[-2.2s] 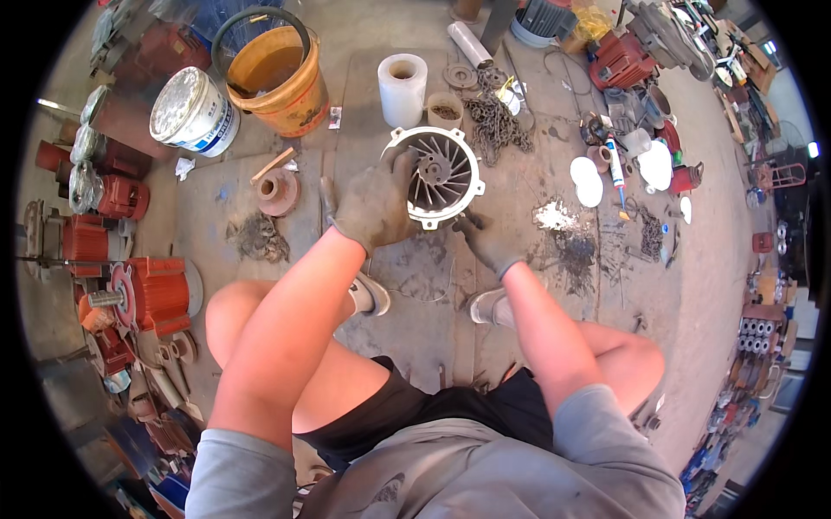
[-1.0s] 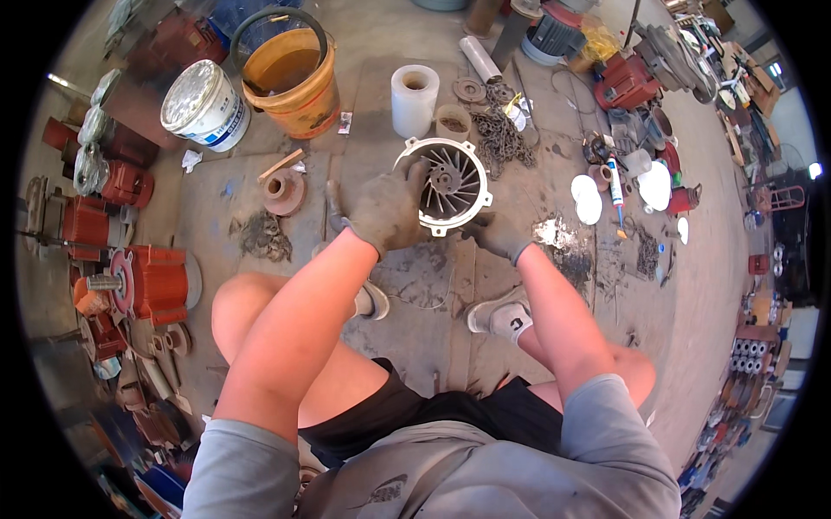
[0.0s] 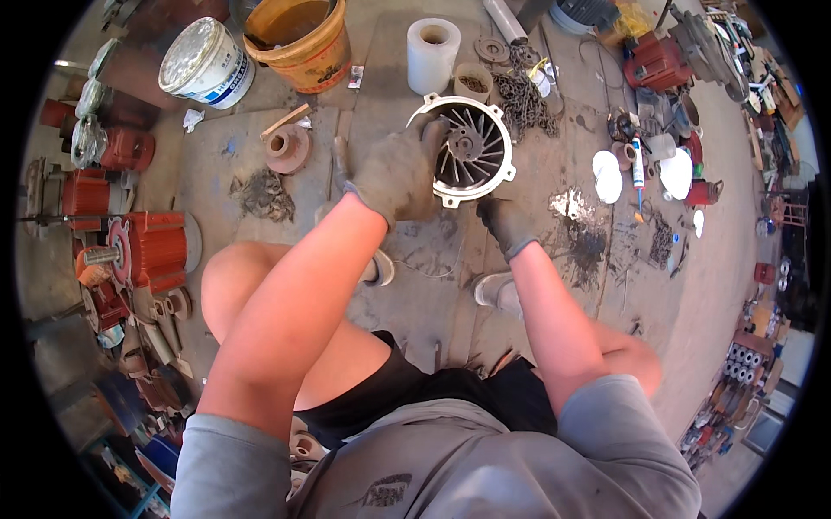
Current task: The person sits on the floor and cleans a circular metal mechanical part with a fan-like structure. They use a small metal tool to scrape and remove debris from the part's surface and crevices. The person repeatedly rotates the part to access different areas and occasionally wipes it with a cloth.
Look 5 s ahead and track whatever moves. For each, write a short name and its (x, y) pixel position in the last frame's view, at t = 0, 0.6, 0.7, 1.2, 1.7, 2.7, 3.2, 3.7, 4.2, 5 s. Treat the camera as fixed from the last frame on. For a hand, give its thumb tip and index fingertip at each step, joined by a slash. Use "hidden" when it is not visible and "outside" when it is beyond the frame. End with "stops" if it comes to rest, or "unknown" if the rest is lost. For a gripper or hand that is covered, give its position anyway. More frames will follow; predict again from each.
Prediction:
small silver wrench: hidden (529, 183) (538, 214) (487, 226) hidden hidden hidden hidden hidden hidden
left hand: (437, 189)/(432, 125) (456, 183)/(430, 128) (480, 200)/(426, 152) (444, 203)/(458, 119) (420, 166)/(449, 117) (445, 184)/(450, 117) (440, 188)/(445, 119) (438, 189)/(455, 116) (445, 188)/(460, 115) (447, 188)/(462, 116)
right hand: (476, 193)/(476, 214) (527, 186)/(525, 194) (539, 214)/(530, 224) (494, 233)/(487, 235) (497, 176)/(500, 172) (497, 180)/(496, 187) (496, 181)/(498, 186) (488, 192)/(489, 198) (492, 175)/(501, 174) (494, 175)/(500, 178)

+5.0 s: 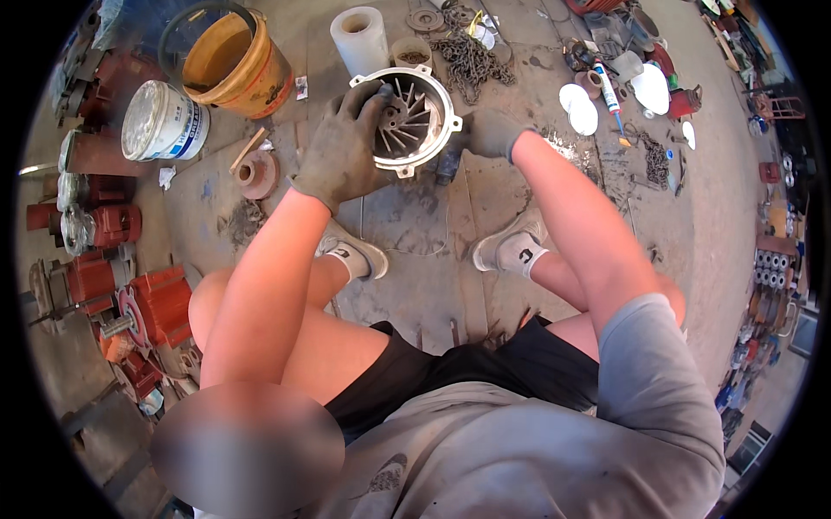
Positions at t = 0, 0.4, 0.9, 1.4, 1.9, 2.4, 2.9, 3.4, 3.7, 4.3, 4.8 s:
small silver wrench: hidden hidden hidden hidden hidden hidden hidden (503, 132) (459, 208) (444, 148) (445, 148)
left hand: (395, 161)/(385, 87) (391, 168)/(383, 91) (392, 164)/(383, 90) (391, 160)/(384, 85) (391, 163)/(388, 87) (388, 160)/(384, 88) (386, 159)/(382, 85) (420, 156)/(367, 99) (405, 169)/(360, 85) (374, 157)/(380, 82) (378, 157)/(377, 81)
right hand: (447, 136)/(458, 138) (440, 144)/(457, 146) (437, 139)/(451, 144) (444, 148)/(457, 150) (440, 142)/(456, 148) (438, 148)/(450, 143) (436, 147)/(451, 147) (502, 137)/(505, 141) (464, 203)/(466, 212) (441, 149)/(449, 157) (434, 153)/(443, 167)

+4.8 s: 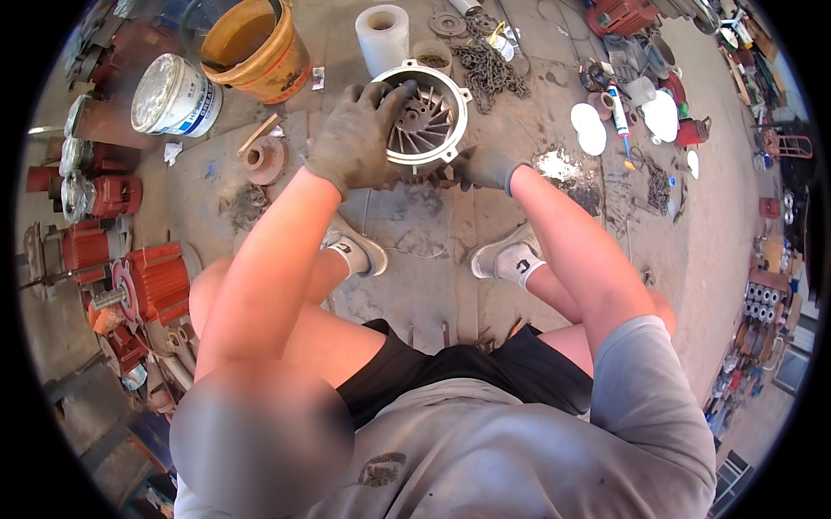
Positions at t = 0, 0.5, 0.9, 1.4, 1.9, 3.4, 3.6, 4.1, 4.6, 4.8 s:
pump motor with round impeller housing: (419, 121) (425, 121) (422, 120) (416, 122) (410, 124) (417, 127) (414, 129) (415, 131) (417, 144) (418, 140)
small silver wrench: (460, 155) (461, 155) (462, 155) (468, 149) (474, 143) (449, 168) (447, 168) (471, 170) (692, 325) (540, 381)
left hand: (397, 157)/(405, 83) (396, 164)/(409, 82) (419, 166)/(403, 89) (434, 172)/(389, 100) (447, 169)/(381, 108) (383, 165)/(361, 113) (386, 165)/(363, 117) (386, 171)/(368, 108) (395, 176)/(418, 99) (391, 148)/(400, 71)
right hand: (449, 159)/(456, 173) (453, 168)/(454, 177) (457, 147)/(470, 157) (462, 136)/(470, 141) (478, 137)/(474, 154) (444, 175)/(441, 173) (447, 170)/(441, 173) (476, 174)/(475, 173) (684, 323)/(674, 316) (538, 382)/(530, 379)

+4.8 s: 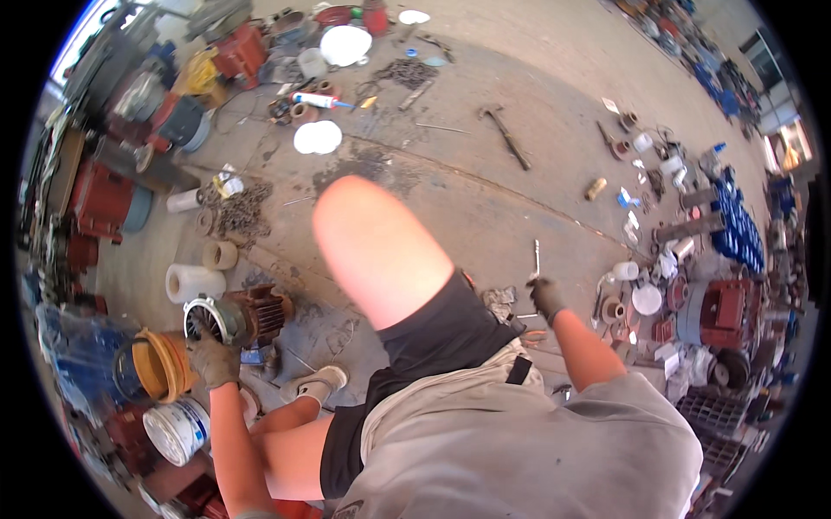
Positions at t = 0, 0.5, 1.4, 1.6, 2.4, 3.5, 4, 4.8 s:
pump motor with round impeller housing: (238, 320) (235, 319) (216, 329) (214, 327) (218, 327) (239, 291) (222, 329) (225, 327)
small silver wrench: (535, 275) (553, 290) (560, 287) (560, 287) (560, 287) hidden hidden hidden
dirty grey rag: (500, 304) (500, 304) (499, 321) (523, 316) (572, 295) hidden hidden hidden
small dark metal tool: hidden hidden hidden hidden hidden hidden (283, 259) (246, 286)
left hand: (236, 340)/(190, 315) (230, 342)/(186, 318) (224, 351)/(191, 311) (221, 354)/(188, 313) (230, 351)/(193, 314) (239, 323)/(213, 311) (235, 334)/(209, 314) (222, 338)/(206, 318)
right hand: (533, 279)/(527, 285) (557, 273)/(572, 268) (528, 327)/(533, 307) (560, 320)/(580, 300) (584, 286)/(599, 270) (518, 178)/(520, 180) (264, 247)/(260, 241) (239, 299)/(238, 291)

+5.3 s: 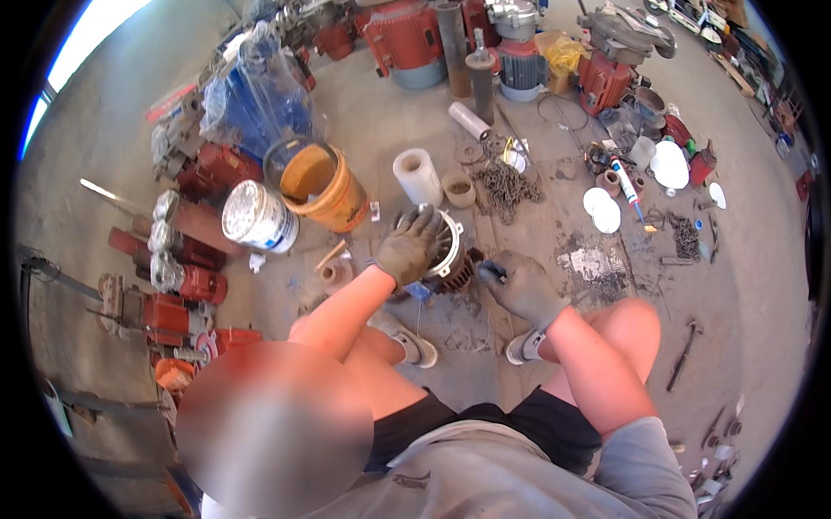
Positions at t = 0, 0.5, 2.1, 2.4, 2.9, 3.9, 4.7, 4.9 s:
pump motor with round impeller housing: (435, 252) (440, 242) (503, 291) (504, 318) (511, 321) (529, 333) (519, 334) (519, 330)
left hand: (441, 241)/(434, 214) (430, 239)/(404, 219) (513, 284)/(503, 272) (537, 335)/(541, 315) (560, 352)/(560, 339) (506, 284)/(503, 270) (469, 306)/(467, 299) (470, 301)/(470, 291)
right hand: (488, 275)/(490, 267) (458, 223)/(454, 197) (548, 282)/(547, 296) (563, 321)/(553, 335) (573, 342)/(552, 335) (585, 344)/(566, 348) (582, 344)/(578, 351) (588, 338)/(580, 347)

